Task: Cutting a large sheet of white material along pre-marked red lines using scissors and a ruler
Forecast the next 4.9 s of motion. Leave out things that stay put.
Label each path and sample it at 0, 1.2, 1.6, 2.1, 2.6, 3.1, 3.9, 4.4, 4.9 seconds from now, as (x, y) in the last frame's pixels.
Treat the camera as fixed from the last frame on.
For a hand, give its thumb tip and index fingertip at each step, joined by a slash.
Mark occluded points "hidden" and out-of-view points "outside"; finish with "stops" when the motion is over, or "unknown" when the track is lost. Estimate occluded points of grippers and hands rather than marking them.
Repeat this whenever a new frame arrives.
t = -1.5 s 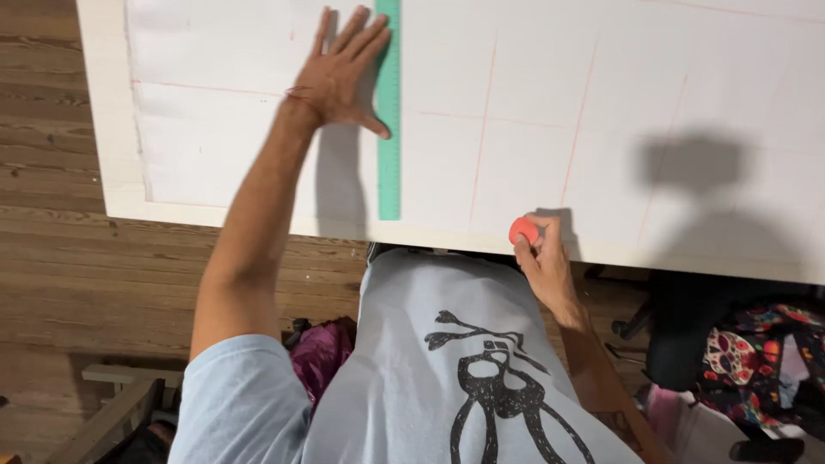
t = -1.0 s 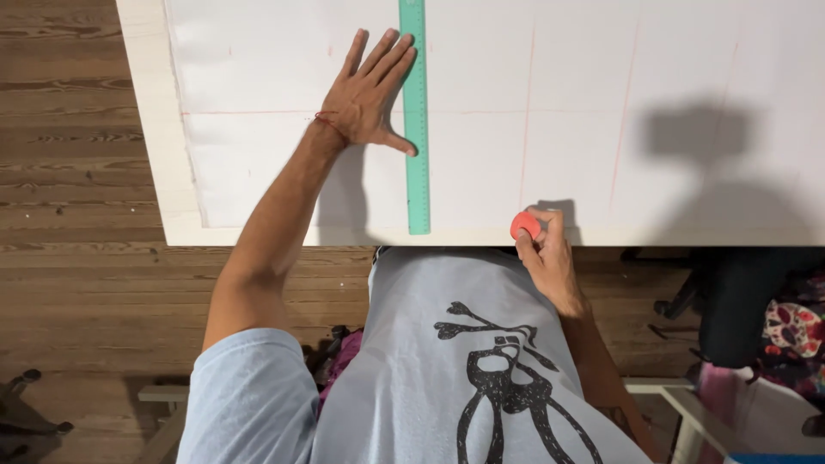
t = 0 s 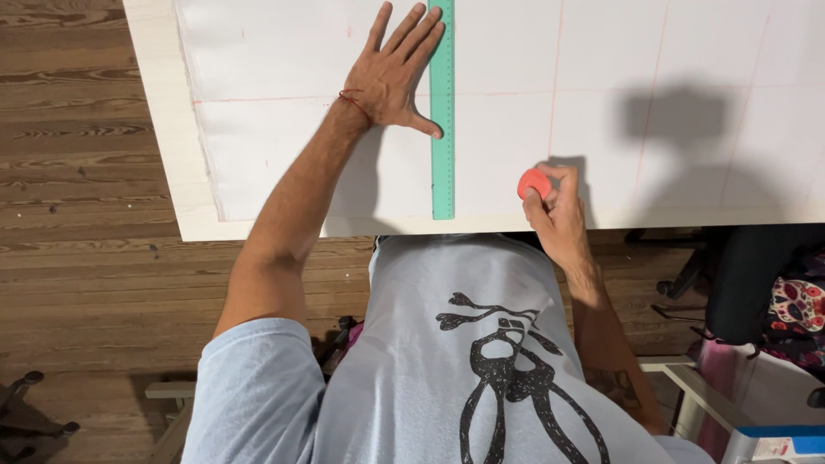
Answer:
green plastic ruler: (442, 90) (441, 86) (445, 86) (381, 93) (336, 101) stops
red tailor's chalk: (534, 184) hidden (464, 222) (544, 203) (484, 219) (474, 217) (467, 205) (446, 152) hidden
left hand: (445, 142)/(443, 22) (444, 141)/(443, 25) (449, 138)/(449, 20) (389, 150)/(376, 31) (338, 153)/(334, 37) stops

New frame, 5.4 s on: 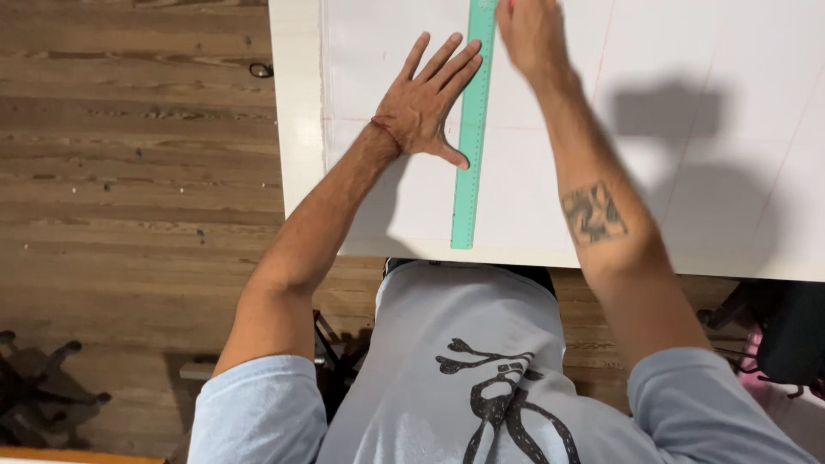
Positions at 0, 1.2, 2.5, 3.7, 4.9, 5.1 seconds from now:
green plastic ruler: (473, 121) (356, 115) (386, 118) (400, 117) (329, 92) (283, 116)
red tailor's chalk: hidden (504, 253) (448, 113) (393, 126) (500, 264) (571, 287)
left hand: (472, 176)/(479, 55) (358, 186)/(350, 69) (362, 178)/(361, 59) (366, 175)/(367, 57) (329, 163)/(311, 138) (314, 166)/(305, 157)

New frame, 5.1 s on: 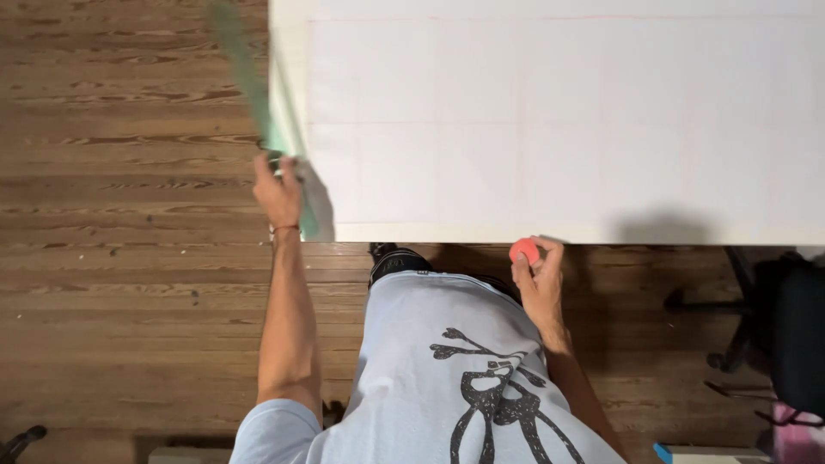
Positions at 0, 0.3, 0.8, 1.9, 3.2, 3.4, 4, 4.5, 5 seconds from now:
green plastic ruler: (271, 129) (435, 133) (774, 239) outside stops
red tailor's chalk: (523, 253) (650, 289) (788, 304) outside stops
left hand: (292, 158)/(284, 151) (469, 185)/(466, 172) (811, 276)/(821, 272) outside outside outside outside outside outside
right hand: (523, 257)/(532, 240) (648, 293)/(651, 283) (793, 307)/(778, 301) outside outside outside outside outside outside

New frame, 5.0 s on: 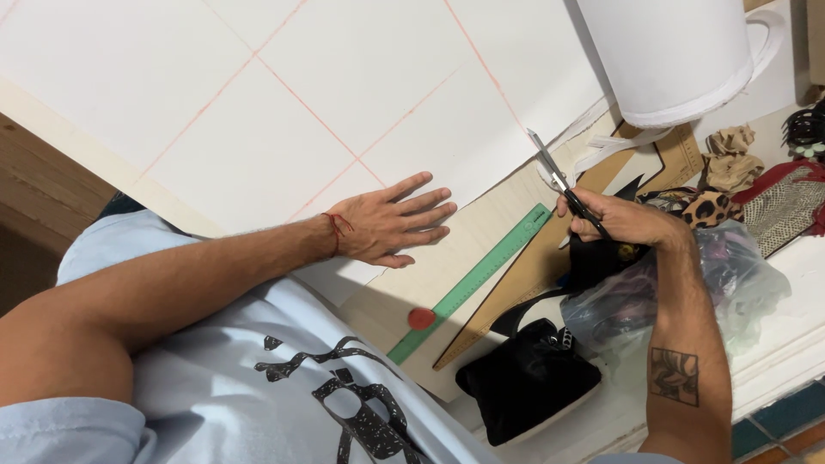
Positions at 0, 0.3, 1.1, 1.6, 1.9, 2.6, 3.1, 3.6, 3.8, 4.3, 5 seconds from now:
black-handled scissors: (563, 187) (562, 185) (555, 183) (553, 175) (551, 172) (543, 148) (537, 133) (525, 116) (520, 108) (506, 90) (489, 70)
right hand: (567, 223)/(562, 220) (564, 221)/(562, 221) (549, 223)/(549, 217) (547, 215)/(547, 212) (544, 208)/(546, 206) (534, 191)/(541, 188) (531, 178)/(537, 176) (518, 160)/(531, 160) (514, 154)/(528, 153) (495, 137)/(511, 136) (487, 114)/(483, 115)

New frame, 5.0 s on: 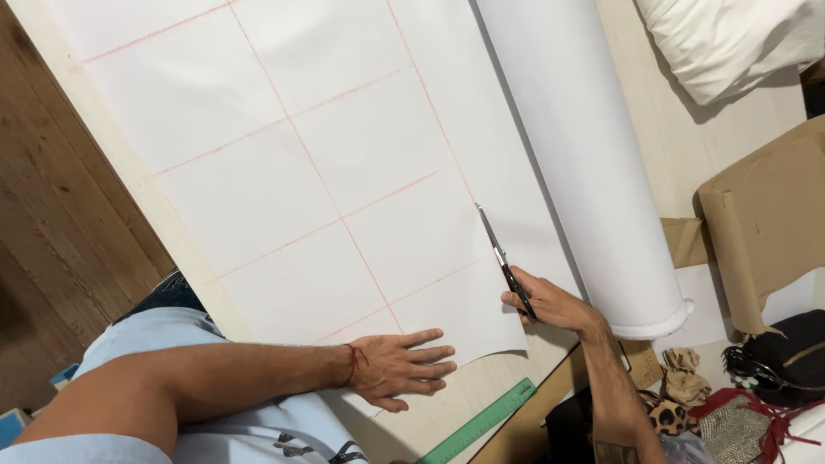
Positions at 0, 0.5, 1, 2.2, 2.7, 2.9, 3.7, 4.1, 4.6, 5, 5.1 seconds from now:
black-handled scissors: (503, 263) (497, 250) (491, 234) (476, 198) (466, 177) (462, 169) (449, 138) (444, 124) (434, 104) (432, 98) (430, 98)
left hand: (406, 408)/(439, 384) (407, 407)/(439, 382) (406, 406)/(438, 381) (403, 402)/(439, 380) (400, 403)/(440, 380) (400, 402)/(439, 380) (406, 392)/(438, 377) (418, 376)/(437, 373) (419, 368)/(449, 365) (415, 242)/(424, 238) (403, 183)/(405, 146)
right hand: (498, 294)/(493, 291) (492, 280)/(490, 280) (486, 263)/(498, 269) (470, 226)/(486, 233) (461, 206)/(478, 213) (457, 199)/(475, 205) (443, 165)/(463, 175) (438, 152)/(460, 159) (428, 132)/(451, 140) stops

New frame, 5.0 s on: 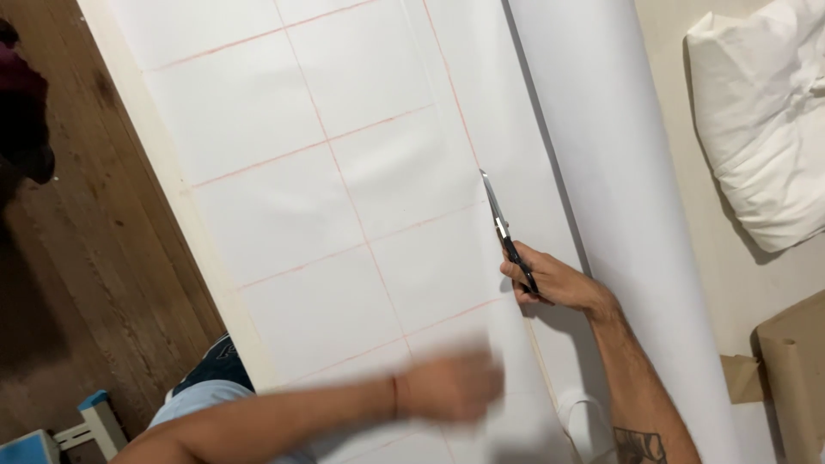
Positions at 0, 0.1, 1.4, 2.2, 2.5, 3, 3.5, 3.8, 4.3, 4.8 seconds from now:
black-handled scissors: (504, 235) (502, 232) (490, 202) (480, 173) (478, 169) (476, 163) (472, 146) (468, 134) (459, 102) (454, 80)
left hand: (473, 368)/(481, 362) (472, 318)/(477, 283) (429, 265)/(439, 179) (428, 255)/(437, 176) (429, 254)/(437, 175) (427, 252)/(436, 175) (427, 250)/(436, 175) (426, 248)/(435, 174) (419, 254)/(430, 168) (417, 252)/(430, 168)
right hand: (498, 262)/(516, 270) (499, 262)/(512, 271) (483, 227)/(490, 243) (472, 198)/(483, 218) (470, 195)/(480, 216) (467, 189)/(478, 209) (461, 170)/(475, 193) (458, 158)/(473, 181) (452, 130)/(470, 145) (446, 107)/(464, 121)

